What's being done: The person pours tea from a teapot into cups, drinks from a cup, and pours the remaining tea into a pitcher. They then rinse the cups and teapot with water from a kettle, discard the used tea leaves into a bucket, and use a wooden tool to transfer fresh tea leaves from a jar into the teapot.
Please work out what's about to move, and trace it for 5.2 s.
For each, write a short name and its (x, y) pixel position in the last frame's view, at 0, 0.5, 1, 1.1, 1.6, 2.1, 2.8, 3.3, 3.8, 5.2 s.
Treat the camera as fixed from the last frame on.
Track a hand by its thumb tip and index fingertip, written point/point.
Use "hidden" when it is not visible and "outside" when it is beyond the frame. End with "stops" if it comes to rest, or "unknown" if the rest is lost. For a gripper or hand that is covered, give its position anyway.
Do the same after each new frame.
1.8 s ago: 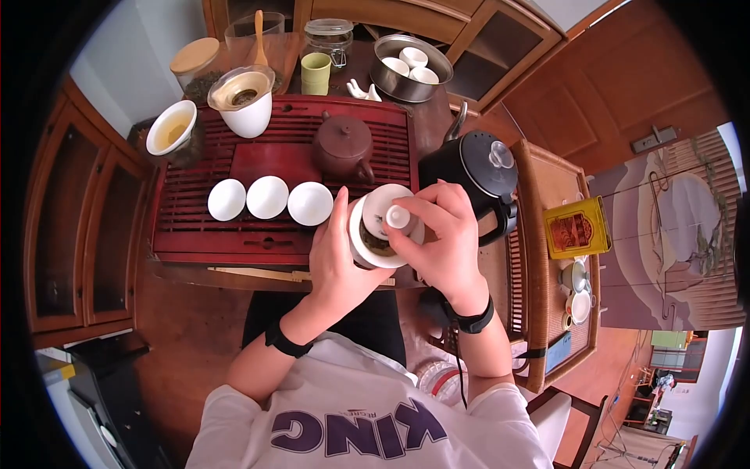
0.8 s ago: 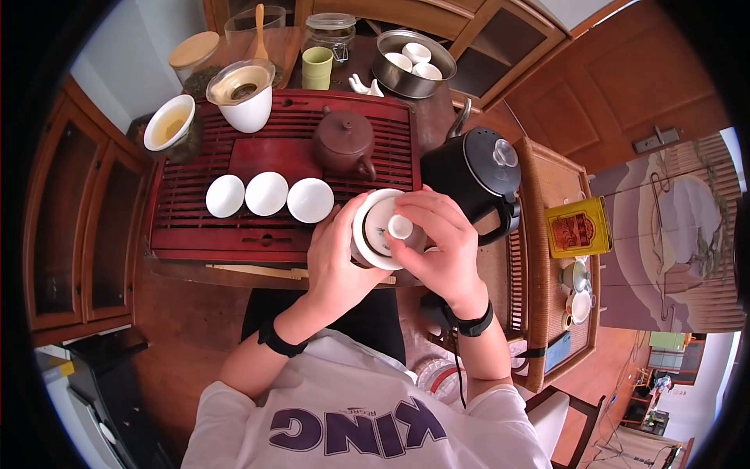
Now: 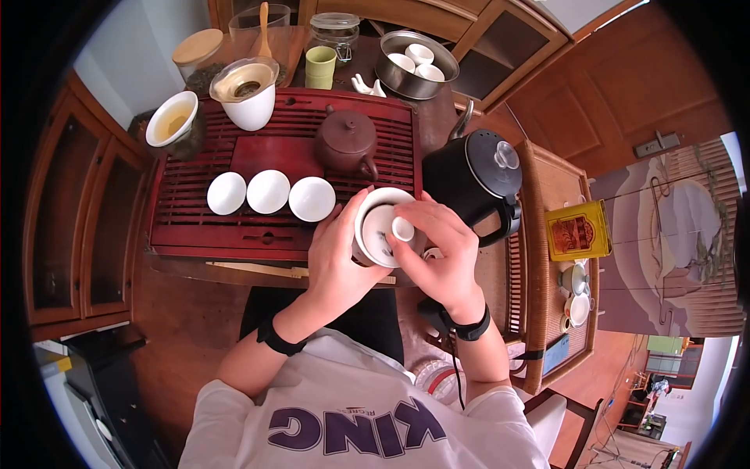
white gaiwan lid with knob: (391, 232) (382, 257) (411, 215) (425, 207) (391, 233) (401, 221) (388, 240) (400, 223) (404, 227) (383, 238)
right hand: (391, 241)/(397, 214) (383, 267)/(386, 240) (413, 221)/(419, 199) (421, 215)/(431, 192) (393, 238)/(400, 212) (399, 229)/(409, 205) (387, 250)/(393, 222) (399, 232)/(408, 208) (401, 234)/(418, 210) (376, 249)/(384, 222)

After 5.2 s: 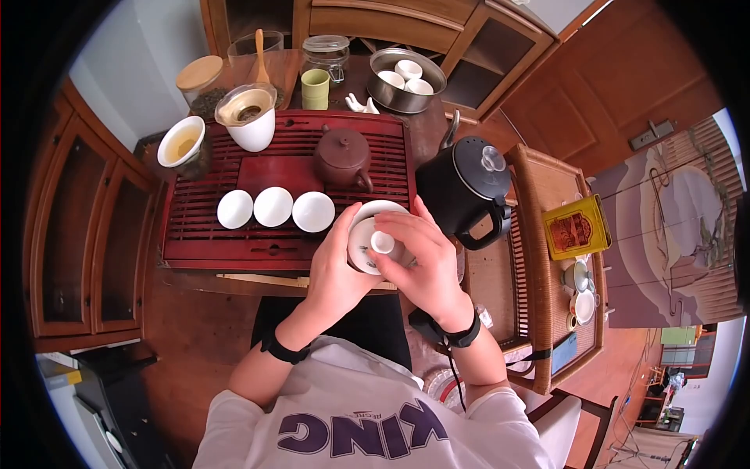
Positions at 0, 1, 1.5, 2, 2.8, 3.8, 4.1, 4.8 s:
white gaiwan lid with knob: (379, 243) (393, 235) (387, 240) (423, 210) (419, 214) (380, 243) (379, 243) (384, 239)
right hand: (373, 254)/(379, 228) (394, 242)/(405, 217) (383, 249)/(391, 222) (421, 214)/(431, 192) (414, 218)/(426, 197) (373, 298)/(403, 208) (378, 312)/(409, 204) (375, 284)/(383, 214)

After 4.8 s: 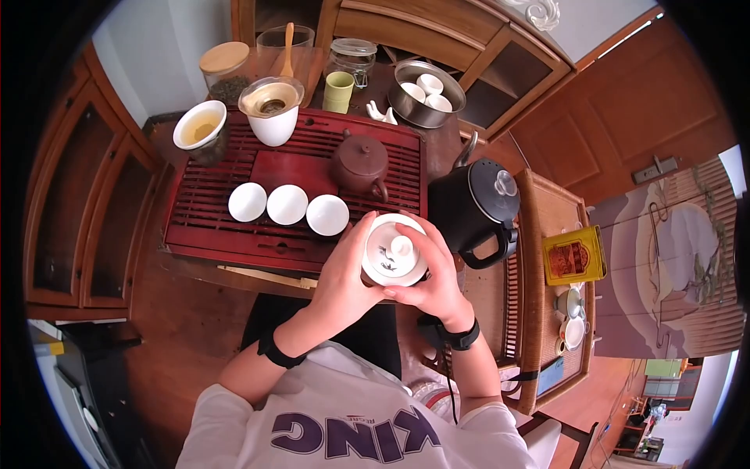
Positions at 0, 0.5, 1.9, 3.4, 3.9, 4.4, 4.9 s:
white gaiwan bowl: (394, 252) (384, 250) (403, 239) (265, 182) (266, 181) (271, 184) (257, 182)
white gaiwan lid with knob: (395, 250) (390, 246) (416, 239) (269, 174) (270, 175) (274, 176) (260, 170)
left hand: (395, 283)/(373, 215) (376, 295)/(354, 227) (269, 240)/(218, 167) (264, 231)/(225, 177) stops
right hand: (381, 293)/(397, 225) (383, 286)/(392, 225) (394, 270)/(406, 213) (291, 214)/(243, 167) (299, 207)/(240, 171) (305, 195)/(244, 171) (285, 182)/(235, 168)

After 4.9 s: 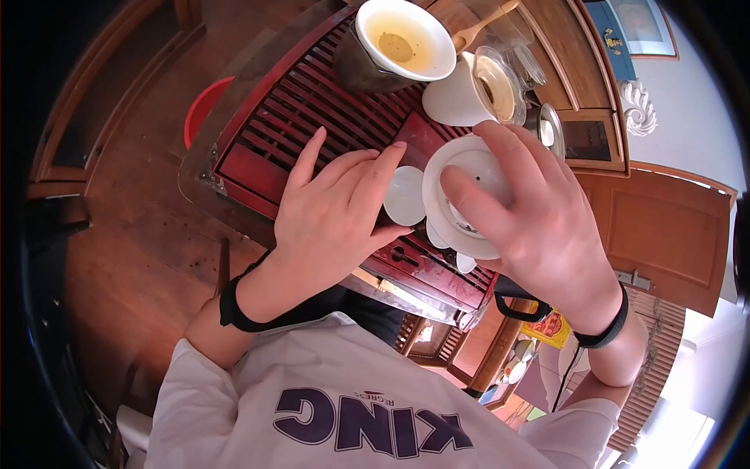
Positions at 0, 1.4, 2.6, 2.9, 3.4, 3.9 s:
white gaiwan bowl: (462, 202) (486, 237) (497, 255) (465, 207) (520, 266) (485, 223)
white gaiwan lid with knob: (477, 192) (496, 223) (505, 241) (470, 189) (527, 249) (486, 200)
left hand: (390, 230)/(401, 146) (393, 225)/(401, 144) (395, 218)/(400, 143) (393, 218)/(390, 152) (390, 217)/(392, 166) (393, 218)/(394, 167)
right hand: (482, 217)/(459, 172) (503, 237)/(491, 216) (514, 259)/(499, 234) (483, 215)/(463, 190) (532, 261)/(525, 242) (500, 230)/(492, 215)

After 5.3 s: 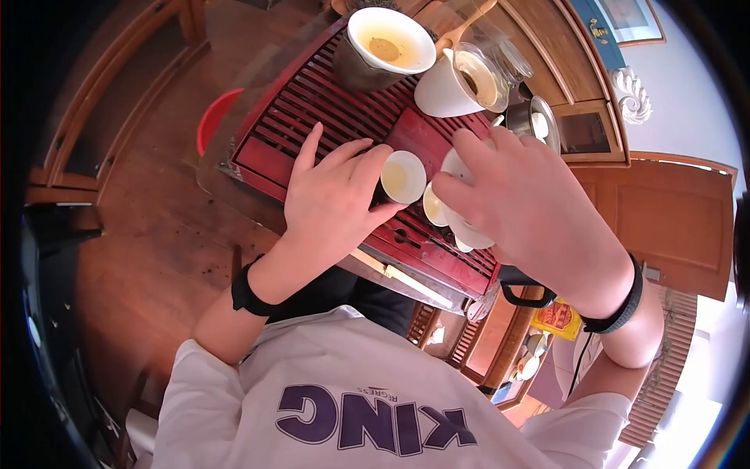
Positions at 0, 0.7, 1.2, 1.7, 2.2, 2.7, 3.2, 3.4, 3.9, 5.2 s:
white gaiwan bowl: (471, 205) (493, 220) (454, 190) (480, 208) (513, 245) (484, 210) (442, 193) (461, 198) (511, 232) (582, 249)
white gaiwan lid with knob: (466, 177) (494, 196) (438, 143) (472, 169) (516, 224) (479, 170) (423, 134) (446, 147) (517, 204) (595, 217)
right hand: (500, 223)/(464, 192) (521, 248)/(489, 205) (479, 187)/(448, 166) (497, 203)/(474, 187) (533, 273)/(509, 232) (506, 215)/(479, 189) (452, 171)/(433, 161) (475, 186)/(451, 168) (540, 249)/(513, 212) (604, 250)/(590, 215)

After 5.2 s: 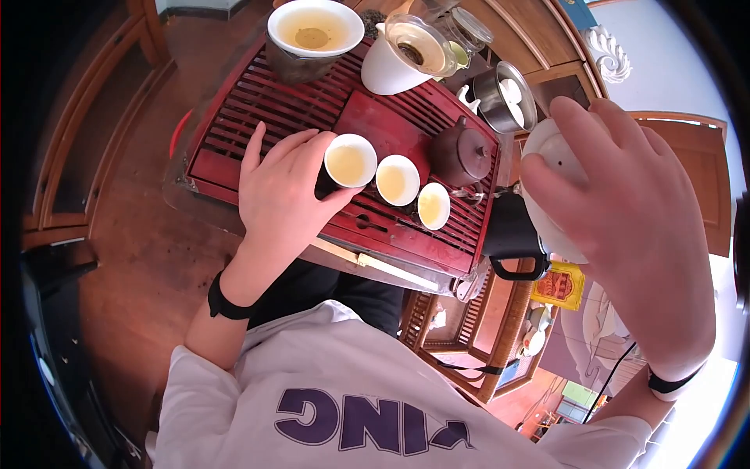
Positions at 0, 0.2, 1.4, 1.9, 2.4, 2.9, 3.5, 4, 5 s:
white gaiwan bowl: (554, 208) (546, 212) (452, 159) (441, 170) (474, 201) (484, 210) (435, 183) (400, 166) (453, 186)
white gaiwan lid with knob: (565, 169) (555, 174) (434, 88) (420, 100) (465, 154) (480, 174) (417, 131) (366, 101) (436, 138)
right hand: (584, 206)/(555, 166) (570, 208)/(547, 174) (466, 125)/(446, 107) (441, 129)/(436, 131) (489, 189)/(467, 176) (513, 208)/(480, 193) (441, 161)/(423, 154) (413, 127)/(387, 118) (467, 169)/(441, 160)

